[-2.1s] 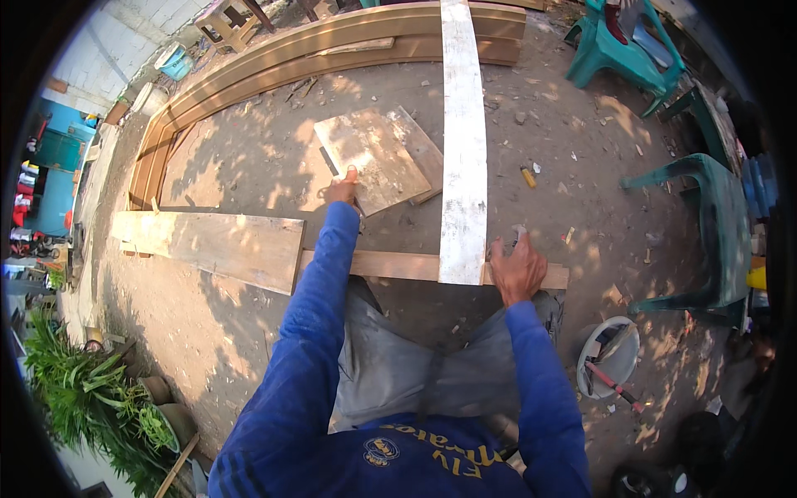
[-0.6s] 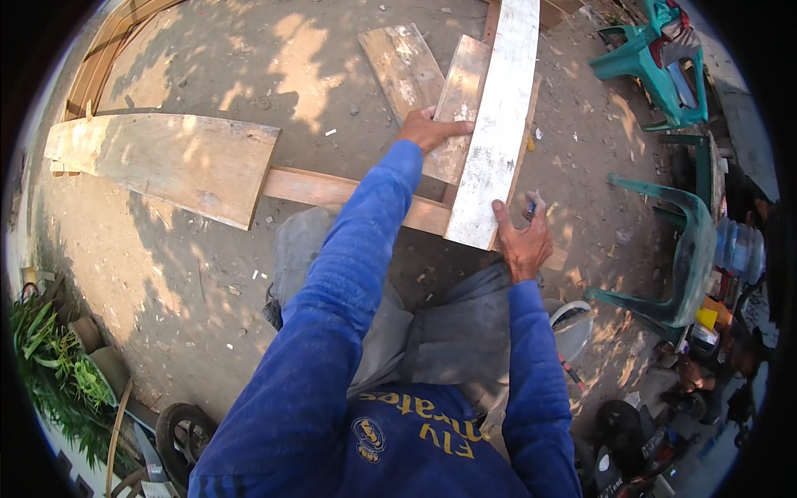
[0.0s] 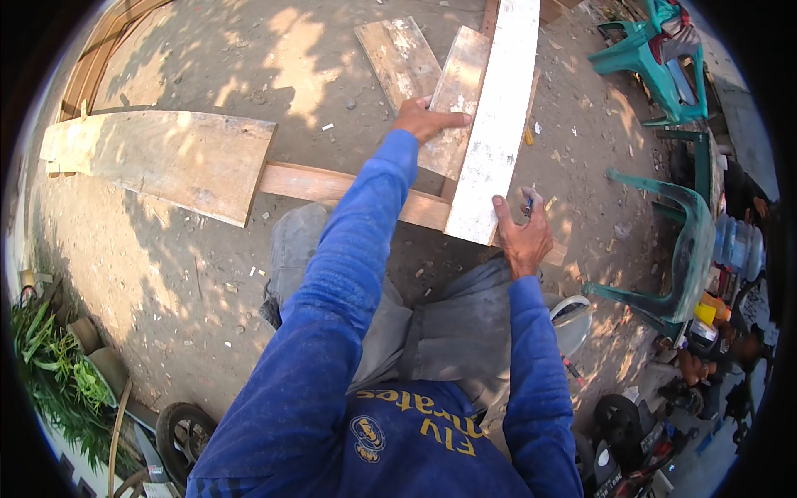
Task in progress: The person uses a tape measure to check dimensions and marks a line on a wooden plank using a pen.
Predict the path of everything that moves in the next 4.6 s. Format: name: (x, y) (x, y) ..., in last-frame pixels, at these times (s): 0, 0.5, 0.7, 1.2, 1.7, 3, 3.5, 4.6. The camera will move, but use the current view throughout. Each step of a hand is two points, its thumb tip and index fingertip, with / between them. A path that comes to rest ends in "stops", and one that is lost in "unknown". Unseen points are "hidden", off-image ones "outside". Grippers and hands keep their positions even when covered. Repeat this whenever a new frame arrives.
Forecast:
blue pencil: (528, 203) (529, 204) (530, 204) (528, 204) (529, 206) (559, 195) (545, 90) (512, 31)
left hand: (470, 121)/(429, 104) (471, 123)/(426, 105) (471, 121)/(423, 105) (464, 121)/(426, 107) (467, 124)/(427, 110) (467, 120)/(445, 108) (468, 121)/(443, 110) (472, 121)/(453, 109)
right hand: (496, 199)/(528, 192) (496, 201)/(527, 193) (496, 201)/(528, 193) (495, 203)/(526, 195) (496, 203)/(527, 194) (550, 185)/(562, 179) (544, 82)/(537, 81) (505, 30)/(510, 32)

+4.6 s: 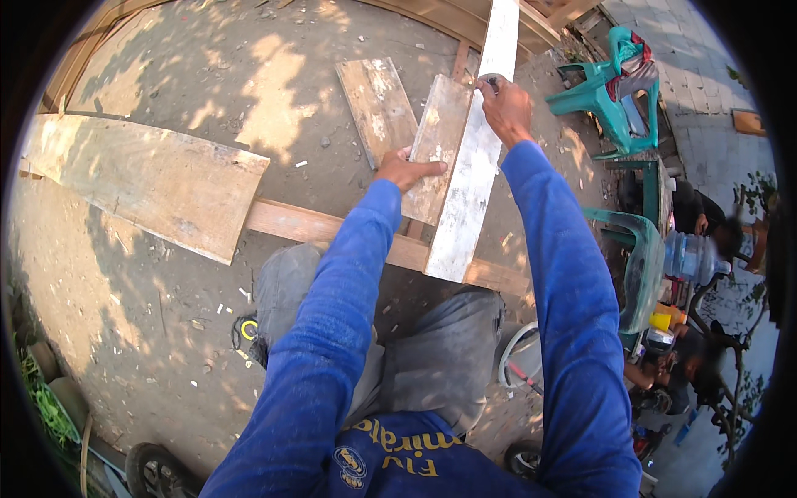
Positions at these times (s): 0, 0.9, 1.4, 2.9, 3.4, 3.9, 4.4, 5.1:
short wooden board: (438, 147) (444, 148) (444, 148) (445, 148) (408, 123) (418, 159) (383, 171) (349, 162)
long wide wooden plank: (147, 177) (147, 177) (147, 177) (147, 177) (147, 177) (147, 177) (94, 200) (51, 188)
blue pencil: (491, 83) (470, 157) (495, 86) (443, 229) (511, 298) (490, 240) (489, 206) (467, 211)
left hand: (448, 168)/(427, 155) (449, 158)/(429, 152) (450, 162)/(431, 157) (451, 160)/(422, 154) (397, 137)/(384, 131) (371, 176)/(334, 145) (248, 214)/(234, 181) (177, 232)/(157, 209)
right hand: (485, 83)/(487, 83) (464, 161)/(467, 162) (487, 84)/(491, 85) (444, 233)/(447, 234) (500, 289)/(487, 291) (472, 235)/(456, 219) (469, 210)/(478, 185) (446, 206)/(451, 180)

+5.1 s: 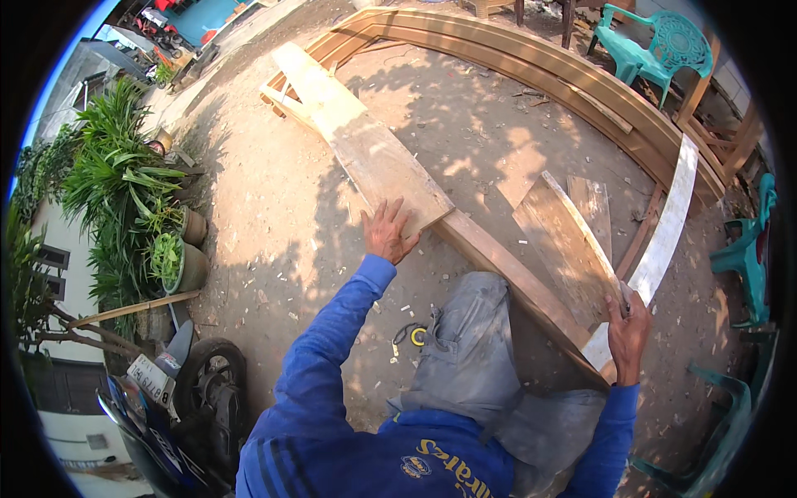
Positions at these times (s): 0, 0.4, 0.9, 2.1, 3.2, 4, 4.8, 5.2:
short wooden board: (567, 247) (550, 237) (524, 241) (499, 146) (471, 174) (560, 212) (521, 253) (547, 261)
long wide wooden plank: (359, 139) (340, 129) (333, 126) stops
blue pencil: (624, 305) (603, 278) (581, 282) (612, 314) (612, 301) (611, 303) (614, 299) (540, 331)
left hand: (420, 236)/(414, 212) (364, 212)/(354, 193) (476, 191)/(465, 170) (485, 152)/(473, 146) (454, 163)/(457, 177) (527, 213)/(526, 185) (520, 259)/(510, 230) (529, 254)/(513, 206)
right hand: (613, 296)/(620, 281) (589, 275)/(598, 263) (569, 279)/(576, 265) (605, 304)/(621, 294) (606, 298)/(620, 290) (606, 298)/(619, 291) (611, 295)/(623, 290) (556, 326)/(550, 325)

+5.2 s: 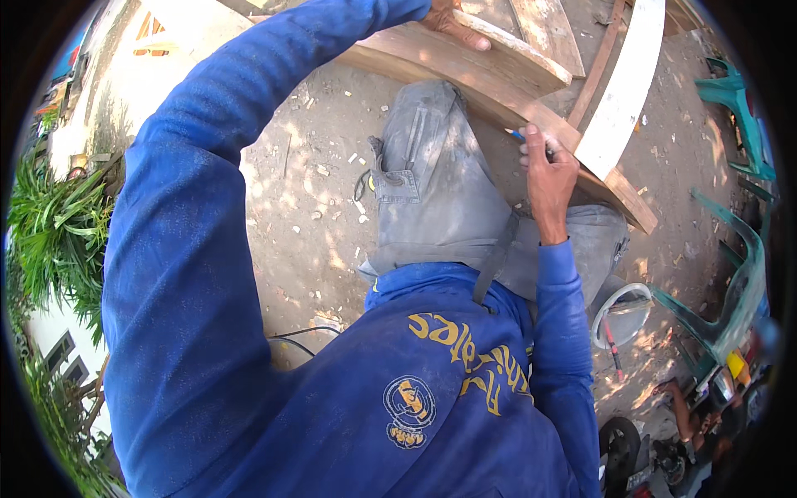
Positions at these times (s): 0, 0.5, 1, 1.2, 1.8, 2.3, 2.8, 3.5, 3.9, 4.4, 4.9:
short wooden board: (504, 52) (536, 71) (524, 71) (525, 70) (527, 74) (503, 54) (488, 58) (474, 50) outside (418, 0) (453, 29)
blue pencil: (518, 136) (408, 38) (386, 37) (381, 38) (443, 52) (546, 117) (398, 41) (610, 125) (615, 92) (608, 88) (620, 105)
left hand: (477, 43)/(441, 2) (479, 38)/(453, 5) (474, 40)/(456, 10) (480, 41)/(462, 11) (482, 46)/(466, 17) (483, 56)/(475, 28) (477, 58)/(446, 16) (464, 58)/(437, 17) outside outside (475, 15)/(461, 19)
right hand: (538, 127)/(530, 128) (400, 43)/(416, 35) (394, 40)/(404, 44) (392, 37)/(402, 40) (442, 60)/(447, 73) (540, 120)/(537, 135) (393, 46)/(397, 57) (602, 131)/(599, 134) (614, 103)/(617, 107) (613, 105)/(616, 110) (613, 109)/(617, 115)

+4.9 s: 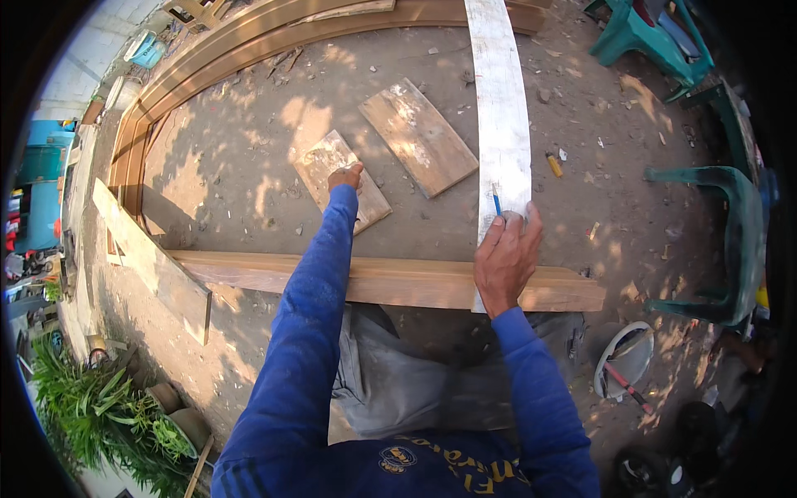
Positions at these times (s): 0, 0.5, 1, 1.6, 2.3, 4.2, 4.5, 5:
short wooden board: (418, 137) (409, 135) (325, 167) (325, 465) (496, 440) (493, 345) (497, 357) (518, 373)
blue pencil: (497, 203) (489, 205) (486, 195) (511, 292) (482, 278) hidden hidden hidden
red-handled hammer: (626, 387) (626, 387) (626, 387) (626, 387) (626, 387) (604, 361) (607, 388) (607, 388)
left hand: (342, 164)/(336, 173) (405, 159)/(391, 171) (325, 189)/(312, 181) (315, 336)/(290, 295) (335, 340)/(311, 293) (330, 314)/(307, 275) (331, 321)/(308, 283) (344, 324)/(319, 287)
right hand: (489, 219)/(500, 214) (490, 223)/(501, 219) (490, 213)/(497, 207) (512, 306)/(514, 297) (490, 291)/(510, 276) (591, 352)/(595, 359) (616, 358)/(601, 365) (601, 366)/(602, 363)

